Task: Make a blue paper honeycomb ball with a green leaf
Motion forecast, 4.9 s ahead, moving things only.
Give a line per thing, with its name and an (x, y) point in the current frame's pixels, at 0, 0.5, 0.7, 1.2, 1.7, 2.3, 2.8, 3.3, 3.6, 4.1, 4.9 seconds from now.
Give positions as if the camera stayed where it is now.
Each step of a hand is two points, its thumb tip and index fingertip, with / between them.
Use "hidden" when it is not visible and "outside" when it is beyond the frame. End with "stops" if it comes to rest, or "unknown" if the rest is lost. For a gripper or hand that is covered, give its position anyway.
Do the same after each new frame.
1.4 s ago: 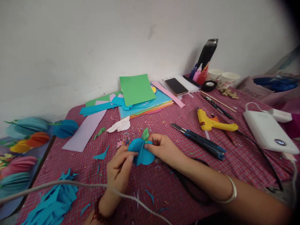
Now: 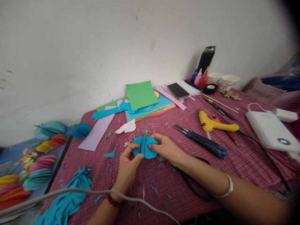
blue paper honeycomb ball with green leaf: (144, 147) (144, 147) (144, 146) (144, 146) (145, 146) (146, 147) (141, 146) (142, 150) (143, 156) (144, 154) (136, 149)
left hand: (143, 153)/(140, 149) (147, 156)/(142, 150) (147, 155)/(142, 149) (146, 154)/(141, 148) (145, 153)/(143, 149) (143, 155)/(142, 152) (142, 153)/(140, 153) (141, 152)/(138, 152) (142, 155)/(138, 143) (144, 157)/(139, 159) (135, 147)/(135, 144)
right hand: (147, 147)/(150, 144) (142, 149)/(147, 145) (142, 151)/(146, 145) (142, 152)/(146, 146) (142, 152)/(146, 145) (148, 149)/(147, 146) (149, 149)/(145, 151) (147, 152)/(148, 154) (146, 154)/(150, 156) (146, 156)/(149, 155) (150, 140)/(146, 139)

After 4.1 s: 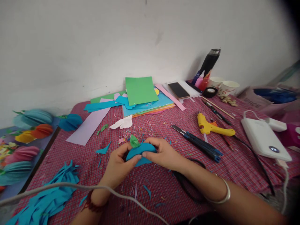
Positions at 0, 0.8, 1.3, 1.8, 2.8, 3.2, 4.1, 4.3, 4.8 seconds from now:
blue paper honeycomb ball with green leaf: (140, 153) (132, 147) (131, 148) (136, 151) (141, 160) (137, 155) (141, 147) (139, 148) (133, 150)
left hand: (141, 156)/(135, 158) (132, 144)/(131, 141) (134, 145)/(130, 143) (139, 150)/(136, 148) (131, 164)/(143, 159) (122, 140)/(135, 148) (138, 150)/(137, 145) (136, 149)/(134, 146) (133, 148)/(131, 144)
right hand: (143, 155)/(145, 154) (149, 138)/(144, 137) (143, 149)/(143, 151) (144, 146)/(147, 151) (143, 154)/(140, 157) (142, 150)/(147, 152) (145, 144)/(149, 146) (143, 147)/(148, 148) (148, 137)/(144, 146)

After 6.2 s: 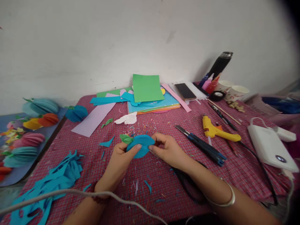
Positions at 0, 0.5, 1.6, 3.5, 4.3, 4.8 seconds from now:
blue paper honeycomb ball with green leaf: (140, 146) (139, 153) (141, 155) (142, 138) (146, 150) (149, 157)
yellow hot glue gun: (215, 131) (215, 131) (215, 131) (215, 131) (215, 128) (209, 143)
left hand: (141, 145)/(140, 147) (142, 150)/(142, 153) (146, 154)/(146, 153) unknown
right hand: (150, 147)/(151, 149) (151, 148)/(151, 152) (148, 152)/(148, 155) (153, 144)/(151, 146) (220, 136)/(214, 126) unknown

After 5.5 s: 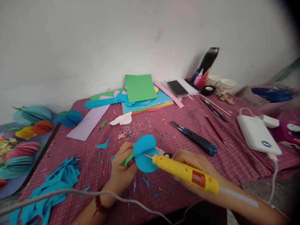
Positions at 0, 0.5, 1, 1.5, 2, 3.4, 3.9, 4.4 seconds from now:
blue paper honeycomb ball with green leaf: (144, 153) (148, 153) (148, 153) (151, 155) (150, 157) (148, 160) (143, 157) (139, 154)
yellow hot glue gun: (186, 173) (181, 173) (181, 173) (184, 168) (187, 164) (189, 161) (191, 162) (191, 165)
left hand: (142, 157)/(146, 156) (145, 160)/(149, 159) (145, 161)/(149, 160) (145, 162)/(151, 156) (145, 160)/(152, 159) (147, 165)/(147, 168) unknown
right hand: (174, 177)/(176, 175) (171, 173)/(174, 172) (170, 173)/(177, 174) (173, 170)/(178, 171) (174, 166)/(184, 168) (177, 163)/(186, 167) (179, 164)/(188, 167) (179, 167)/(188, 170)

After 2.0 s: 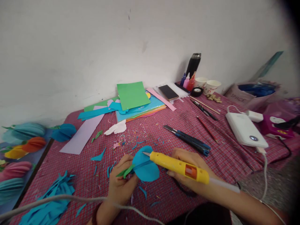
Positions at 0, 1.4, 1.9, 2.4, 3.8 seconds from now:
blue paper honeycomb ball with green leaf: (144, 164) (143, 168) (138, 165) (134, 162) hidden
yellow hot glue gun: (180, 167) (183, 164) (185, 165) (185, 168) (183, 165)
left hand: (139, 168)/(146, 166) (141, 174)/(141, 177) unknown

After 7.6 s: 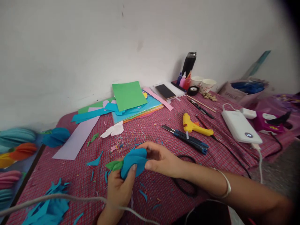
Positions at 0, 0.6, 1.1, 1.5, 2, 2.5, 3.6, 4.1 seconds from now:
blue paper honeycomb ball with green leaf: (134, 162) (135, 164) (135, 164) (136, 164) (139, 164) (143, 173) (135, 166) (143, 174)
left hand: (135, 164)/(135, 161) (137, 163)/(135, 165) (138, 162)/(136, 163) (138, 163)/(137, 164) (141, 166)/(141, 171) (136, 164)/(135, 174) (131, 161)/(132, 166) (139, 165)/(137, 174)
right hand: (145, 168)/(137, 154) (142, 157)/(134, 154) (143, 154)/(136, 155) (143, 154)/(136, 157) (144, 154)/(145, 161) (144, 157)/(147, 163) (148, 150)/(151, 153) (145, 162)/(150, 165)

